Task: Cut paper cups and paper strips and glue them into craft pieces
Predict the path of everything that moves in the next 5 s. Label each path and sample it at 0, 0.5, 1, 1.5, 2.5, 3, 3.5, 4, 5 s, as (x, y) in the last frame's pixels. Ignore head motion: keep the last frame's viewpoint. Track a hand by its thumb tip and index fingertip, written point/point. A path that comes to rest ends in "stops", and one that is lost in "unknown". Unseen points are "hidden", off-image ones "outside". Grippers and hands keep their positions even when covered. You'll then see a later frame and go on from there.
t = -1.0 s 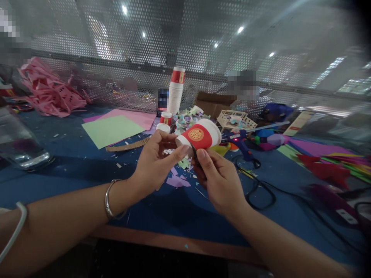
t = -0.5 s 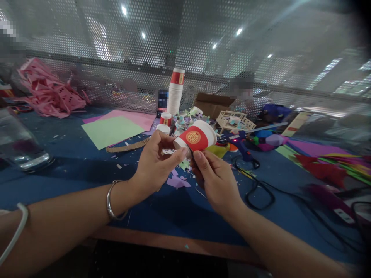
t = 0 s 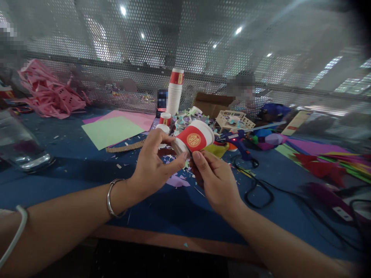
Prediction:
red and white paper cup: (195, 137) (195, 139) (198, 136) (195, 135) (197, 135) (195, 138) (193, 135) (197, 135) (193, 146)
small dark metal snips: (192, 161) (192, 162) (193, 159) (192, 160) (193, 160) (192, 161) (191, 159) (193, 161) (199, 148)
left hand: (185, 156)/(176, 145) (184, 160)/(182, 147) (185, 145)/(176, 143) (188, 152)/(175, 144) (185, 148)/(176, 140) (186, 155)/(177, 145) (183, 155)/(174, 141) (185, 162)/(180, 146) (181, 153)/(174, 136)
right hand: (193, 153)/(194, 169) (193, 152)/(194, 170) (195, 152)/(195, 168) (194, 152)/(195, 170) (195, 152)/(194, 168) (193, 154)/(193, 170) (193, 152)/(194, 170) (193, 152)/(195, 169) (199, 148)/(198, 159)

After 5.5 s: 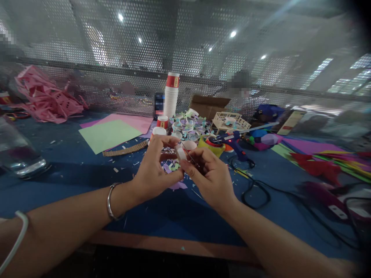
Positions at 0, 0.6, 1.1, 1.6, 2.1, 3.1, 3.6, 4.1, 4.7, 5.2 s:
red and white paper cup: (189, 150) (189, 150) (189, 150) (189, 150) (189, 150) (189, 150) (188, 151) (228, 113) (229, 124) hidden
round white paper cup base: (181, 153) (181, 153) (177, 149) (178, 151) (178, 152) (163, 141) (158, 137) (160, 139) (162, 143) (165, 144)
small dark metal snips: (192, 160) (192, 159) (189, 154) (190, 159) (191, 159) (208, 148) (206, 151) (246, 108) hidden hidden
left hand: (182, 171)/(179, 145) (184, 162)/(188, 148) (179, 157)/(179, 140) (182, 161)/(179, 144) (183, 162)/(179, 146) (165, 143)/(163, 133) (159, 139)/(160, 130) (161, 142)/(164, 131) (165, 144)/(168, 136) (166, 148)/(172, 136)
right hand: (180, 164)/(187, 163) (182, 163)/(184, 167) (187, 160)/(186, 156) (183, 165)/(185, 160) (184, 165)/(186, 164) (195, 150)/(200, 145) (195, 153)/(200, 152) (239, 112)/(242, 112) (232, 121)/(235, 121) (235, 117)/(236, 117)

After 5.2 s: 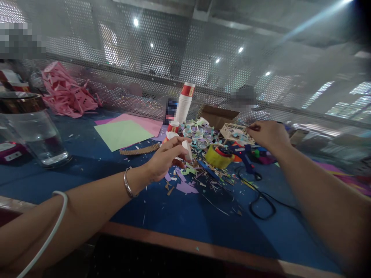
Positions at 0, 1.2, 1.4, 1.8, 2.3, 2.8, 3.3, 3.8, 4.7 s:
round white paper cup base: (186, 150) (194, 153) (193, 151) (195, 154) (195, 154) (187, 146) (183, 150) (185, 158) (179, 149)
small dark metal snips: hidden (209, 161) (210, 160) (208, 161) (209, 161) (210, 162) (207, 166) (204, 170) (208, 170)
left hand: (189, 153)/(192, 143) (200, 158)/(200, 141) (198, 159)/(199, 140) (198, 163)/(199, 141) (199, 163)/(201, 142) (192, 149)/(192, 136) (185, 149)/(187, 142) (194, 151)/(189, 151) (183, 153)/(181, 141)
right hand: (246, 130)/(247, 131) (201, 163)/(201, 153) (203, 162)/(203, 150) (202, 163)/(199, 154) (202, 164)/(200, 155) (201, 162)/(201, 156) (199, 167)/(198, 165) (196, 171)/(197, 169) (200, 172)/(203, 170)

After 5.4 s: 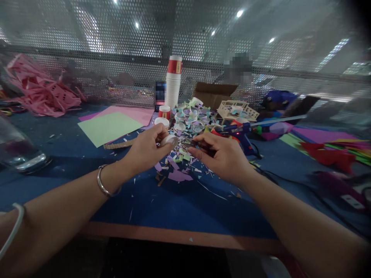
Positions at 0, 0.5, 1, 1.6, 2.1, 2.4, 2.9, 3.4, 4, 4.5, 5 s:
round white paper cup base: (169, 142) (171, 147) (178, 145) stops
small dark metal snips: (198, 145) (190, 148) (192, 147) (190, 148) (190, 148) (190, 148) (191, 149) (191, 149) (191, 150) (192, 147) (193, 147)
left hand: (173, 143)/(165, 143) (179, 154)/(175, 150) (183, 156)/(174, 145) (181, 154)/(181, 132) (179, 153)/(186, 133) (179, 153)/(186, 133) (178, 155)/(185, 134) (181, 156)/(184, 135) (181, 153)/(185, 132) (181, 153)/(183, 132) (179, 153)/(187, 135)
right hand: (189, 150)/(192, 147) (184, 151)/(184, 155) (187, 149)/(186, 153) (188, 151)/(187, 155) (188, 153)/(189, 156) (188, 153)/(190, 157) (189, 154)/(192, 157) (190, 155)/(191, 157) (190, 156)/(192, 158) (192, 148)/(193, 153) (192, 149)/(194, 155)

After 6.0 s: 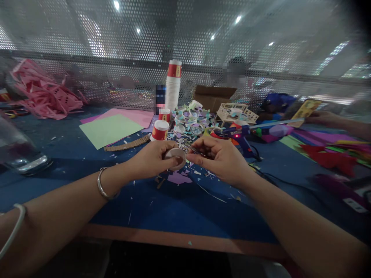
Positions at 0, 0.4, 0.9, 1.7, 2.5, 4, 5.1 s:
round white paper cup base: (175, 158) (176, 164) (177, 166) (175, 171) (177, 167) (182, 155) (178, 152)
small dark metal snips: (197, 151) (196, 154) (196, 152) (194, 157) (195, 159) (200, 154) (200, 154)
left hand: (180, 161)/(178, 163) (182, 167)/(184, 168) (187, 168)/(184, 169) (187, 169)/(181, 176) (188, 174)/(181, 182) (186, 160)/(183, 165) (186, 156)/(181, 162)
right hand: (184, 160)/(192, 155) (183, 161)/(189, 161) (186, 160)/(191, 162) (183, 162)/(186, 164) (186, 166)/(193, 169) (188, 163)/(190, 159) (189, 161)/(197, 162)

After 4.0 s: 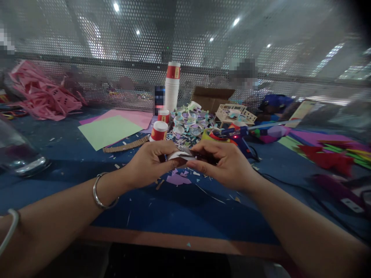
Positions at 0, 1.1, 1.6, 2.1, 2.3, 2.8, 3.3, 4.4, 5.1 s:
round white paper cup base: (180, 156) (177, 153) (178, 155) (181, 157) (182, 155) (180, 153) (176, 163) (171, 157) (168, 155)
small dark metal snips: (198, 155) (199, 155) (198, 156) (200, 157) (201, 155) (199, 154) (194, 152) (190, 155) (188, 154)
left hand: (185, 161)/(182, 166) (184, 157)/(180, 164) (185, 159)/(184, 164) (185, 161)/(182, 165) (185, 160)/(180, 166) (185, 158)/(180, 164) (183, 162)/(179, 167) (179, 162)/(179, 161) (180, 156)/(178, 154)
right hand: (186, 165)/(189, 160) (187, 163)/(195, 163) (188, 162)/(198, 167) (189, 164)/(201, 168) (190, 164)/(201, 167) (188, 160)/(200, 165) (182, 158)/(191, 160) (182, 161)/(183, 161) (181, 159)/(182, 161)

